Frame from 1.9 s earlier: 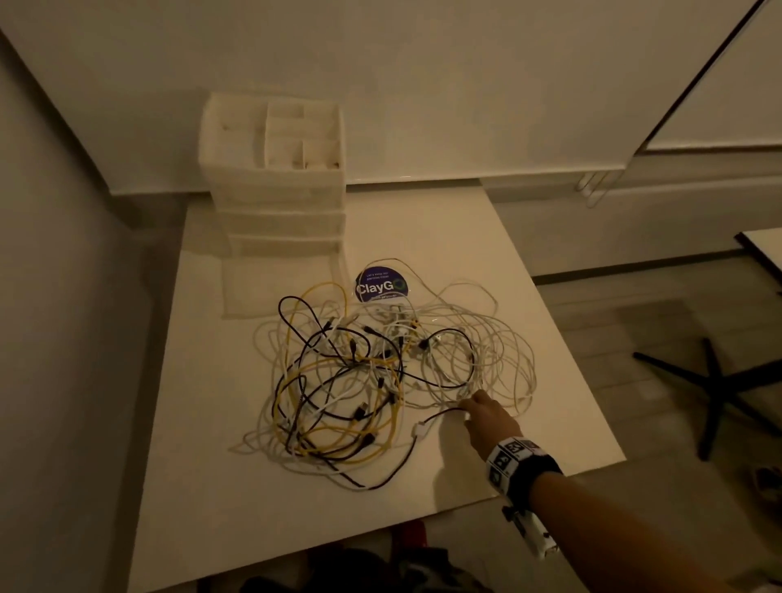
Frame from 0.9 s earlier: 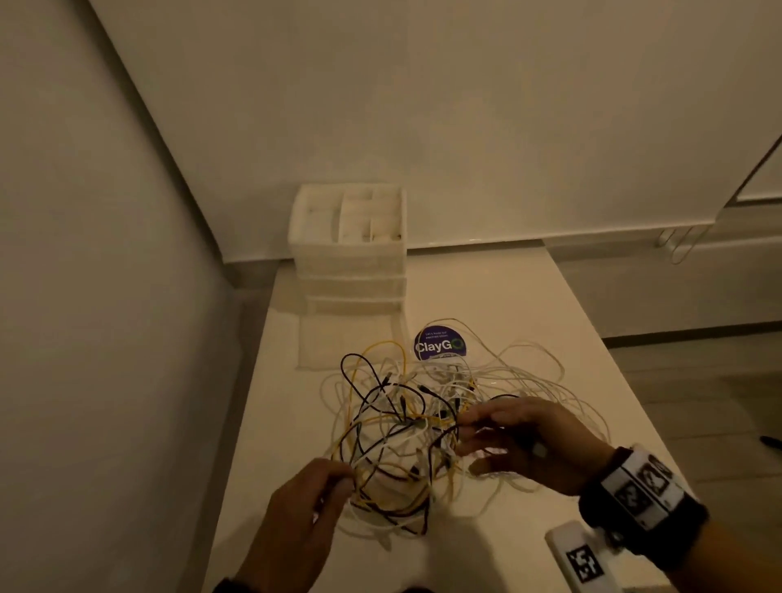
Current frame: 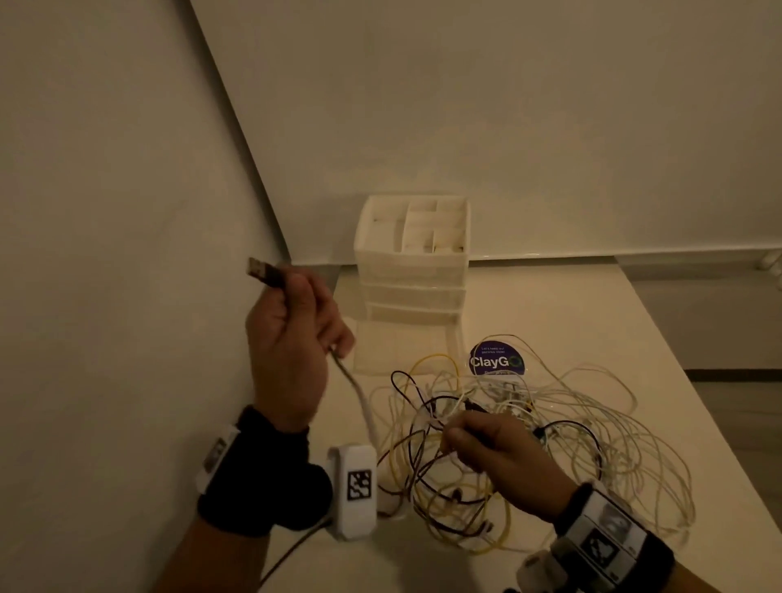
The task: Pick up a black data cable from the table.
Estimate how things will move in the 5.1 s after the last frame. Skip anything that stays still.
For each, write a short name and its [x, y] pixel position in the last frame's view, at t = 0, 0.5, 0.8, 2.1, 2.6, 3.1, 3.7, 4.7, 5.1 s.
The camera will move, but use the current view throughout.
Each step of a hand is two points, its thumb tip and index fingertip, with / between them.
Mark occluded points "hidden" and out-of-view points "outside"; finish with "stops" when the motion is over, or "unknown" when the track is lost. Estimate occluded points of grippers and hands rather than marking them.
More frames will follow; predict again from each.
black USB cable: [397, 489] [392, 359] [390, 310] [487, 252] hidden hidden [352, 545] [511, 485] [454, 440]
white data cable: hidden hidden hidden hidden hidden hidden [467, 458] [531, 468] [456, 366]
left hand: [300, 273]/[328, 301] [332, 250]/[356, 278] [226, 164]/[265, 202] [382, 198]/[392, 213] unknown
right hand: [450, 428]/[443, 450] [410, 392]/[402, 404] [469, 367]/[472, 381] [554, 335]/[543, 358] unknown

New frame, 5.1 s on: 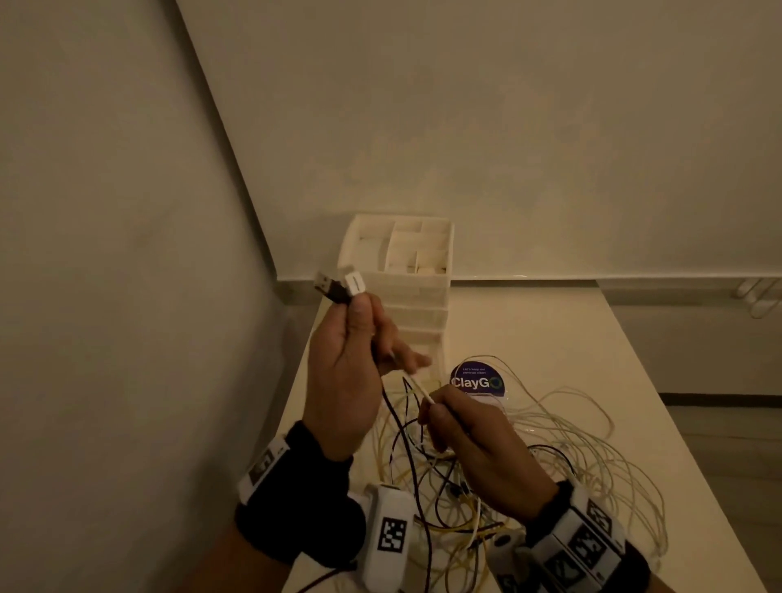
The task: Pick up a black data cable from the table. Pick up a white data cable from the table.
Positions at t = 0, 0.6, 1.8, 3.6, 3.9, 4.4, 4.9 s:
black USB cable: [413, 471] [263, 572] [374, 509] hidden [259, 574] [286, 587] [330, 577]
white data cable: [422, 394] [420, 446] [433, 316] hidden outside outside outside
black USB cable: [412, 494] [412, 494] [412, 494] [412, 494] [412, 494] [412, 494] [423, 526]
left hand: [360, 295]/[388, 320] [380, 345]/[370, 352] [364, 254]/[366, 250] unknown
right hand: [433, 406]/[421, 424] [424, 409]/[436, 433] [483, 372]/[487, 400] unknown

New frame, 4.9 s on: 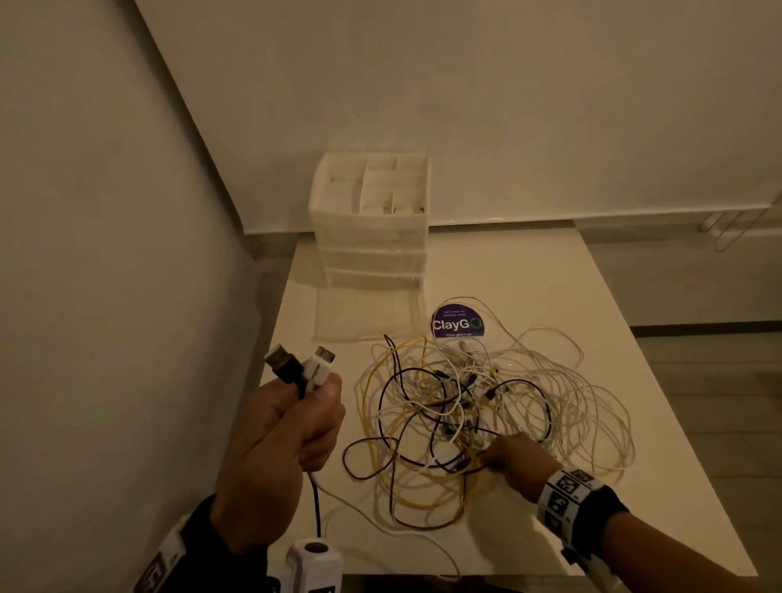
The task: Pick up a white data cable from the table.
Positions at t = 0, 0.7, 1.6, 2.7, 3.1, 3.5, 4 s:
black USB cable: [316, 507] [387, 456] [395, 417] [333, 502] [416, 272] [379, 437] [364, 504]
white data cable: [391, 532] [433, 486] [386, 427] [417, 306] [428, 264] [368, 389] [397, 502]
black USB cable: [409, 459] [463, 445] [415, 377] [438, 425] [444, 422] [394, 309] [437, 417]
left hand: [329, 388]/[308, 432] [407, 338]/[392, 373] [414, 291]/[423, 330] [439, 329]/[447, 308] [441, 283]/[442, 300] [274, 220]/[300, 246] [455, 311]/[462, 293]
right hand: [492, 459]/[476, 459] [531, 366]/[517, 359] [429, 400]/[423, 400] [447, 331]/[447, 351] [465, 306]/[455, 337] [462, 344]/[466, 370] [464, 303]/[473, 332]

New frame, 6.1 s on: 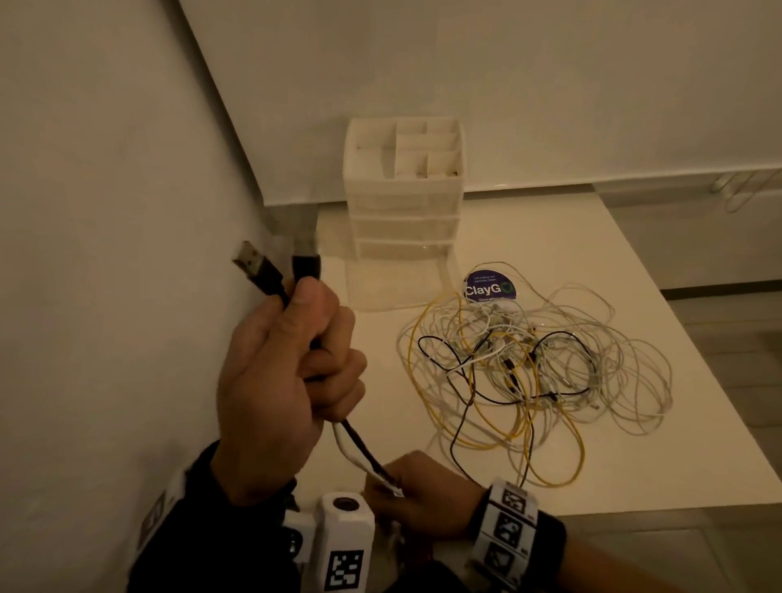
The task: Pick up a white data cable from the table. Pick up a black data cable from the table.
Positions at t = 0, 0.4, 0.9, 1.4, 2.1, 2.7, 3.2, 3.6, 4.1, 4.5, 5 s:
black USB cable: [360, 446] [355, 454] [375, 485] [341, 520] [558, 426] [552, 389] [510, 403] [536, 422] [496, 309] [489, 343] [532, 411]
white data cable: [348, 455] [344, 450] [387, 493] [331, 523] [562, 432] [540, 413] [522, 398] hidden hidden hidden [487, 308]
black USB cable: [367, 452] [373, 463] [392, 486] [357, 511] [595, 428] [566, 363] [519, 339] [538, 279] [543, 351] [529, 354] [546, 351]
white data cable: hidden [428, 440] [428, 440] [387, 452] [721, 318] [726, 249] [692, 223] [711, 228] [657, 169] [666, 192] [621, 166]
left hand: [317, 279]/[298, 342] [256, 232]/[275, 289] [344, 349]/[339, 394] [221, 374]/[298, 415] [567, 296]/[588, 303] [524, 238]/[546, 282] [506, 227]/[487, 249] [540, 283]/[559, 279] [505, 188]/[487, 227] [526, 221]/[528, 203] [489, 179]/[508, 178]
right hand: [356, 497]/[372, 521] outside [474, 478]/[449, 471] [389, 454]/[393, 451] [610, 299]/[581, 322] [565, 324]/[552, 361] [546, 314]/[549, 335] [565, 255]/[570, 285] [555, 293]/[545, 322] [539, 288]/[566, 315] [560, 249]/[556, 287]

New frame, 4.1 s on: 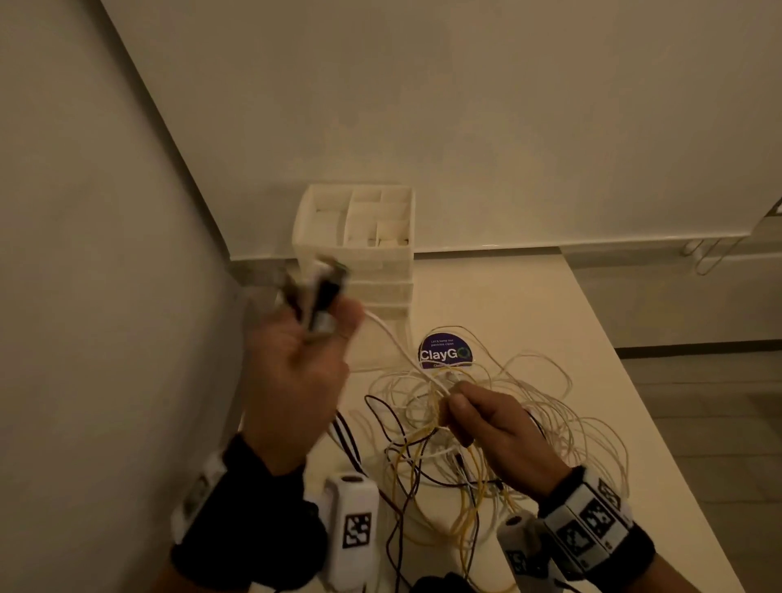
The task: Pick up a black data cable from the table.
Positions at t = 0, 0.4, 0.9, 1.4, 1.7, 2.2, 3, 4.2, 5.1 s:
black USB cable: [342, 440] [347, 470] [382, 559] [339, 537] [311, 561] outside [344, 588] [461, 589] [433, 509]
white data cable: hidden hidden [355, 425] [316, 484] [281, 492] [293, 575] [343, 592] [451, 559] [418, 464]
black USB cable: [385, 495] [389, 485] [412, 479] [367, 494] [336, 523] outside outside outside [459, 520]
white data cable: [409, 355] [419, 380] [427, 318] [350, 420] [175, 587] outside hidden outside [436, 478]
yellow data cable: [462, 495] [462, 495] [462, 495] [462, 495] [462, 495] [462, 495] [462, 495] [466, 525] [449, 432]
left hand: [366, 303]/[344, 344] [403, 330]/[404, 312] [368, 284]/[384, 286] [323, 315]/[318, 322] [263, 326]/[247, 354] [322, 404]/[294, 423] [335, 422]/[320, 462] [437, 389]/[418, 430] [365, 303]/[396, 339]
right hand: [454, 396]/[448, 424] [455, 380]/[481, 412] [460, 348]/[457, 388] [471, 453]/[468, 485] outside unknown

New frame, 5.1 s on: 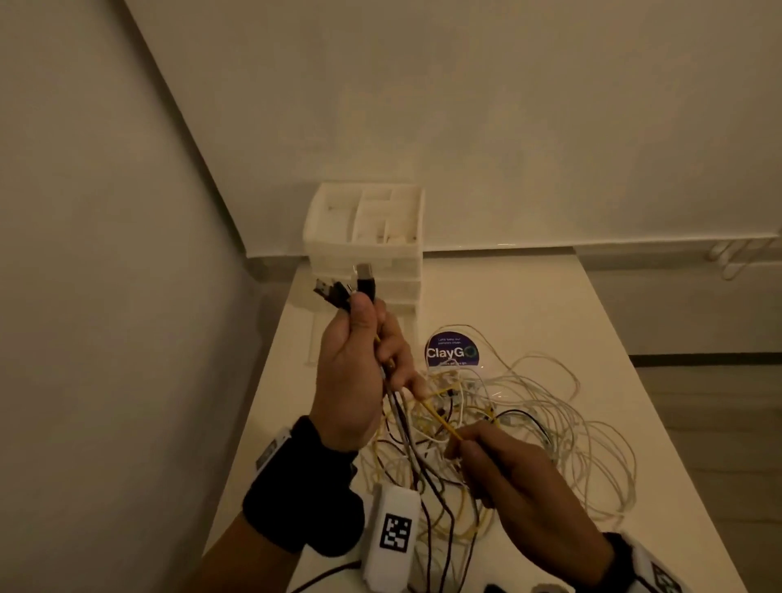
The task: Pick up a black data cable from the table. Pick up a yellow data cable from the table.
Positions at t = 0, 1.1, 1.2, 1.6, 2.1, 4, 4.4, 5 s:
black USB cable: [415, 489] [313, 535] [320, 529] [310, 507] [356, 511] [343, 479] hidden hidden
white data cable: [403, 446] [398, 294] [336, 252] [286, 394] [418, 276] [349, 461] hidden hidden
black USB cable: [440, 501] [342, 516] [342, 498] [322, 486] [370, 513] [359, 473] hidden hidden
white data cable: [409, 452] [405, 286] [345, 241] [292, 506] [424, 262] [372, 470] hidden hidden
yellow data cable: [442, 422] [423, 359] [405, 338] [387, 307] [438, 309] [405, 325] hidden hidden
left hand: [359, 292]/[388, 327] [412, 322]/[418, 324] [360, 275]/[369, 298] [292, 260]/[284, 243] [429, 281]/[425, 279] [336, 280]/[335, 304] unknown
right hand: [464, 447]/[450, 466] [442, 359]/[426, 390] [440, 371]/[431, 405] [444, 361]/[442, 387] [447, 312]/[438, 338] [511, 388]/[493, 398] unknown

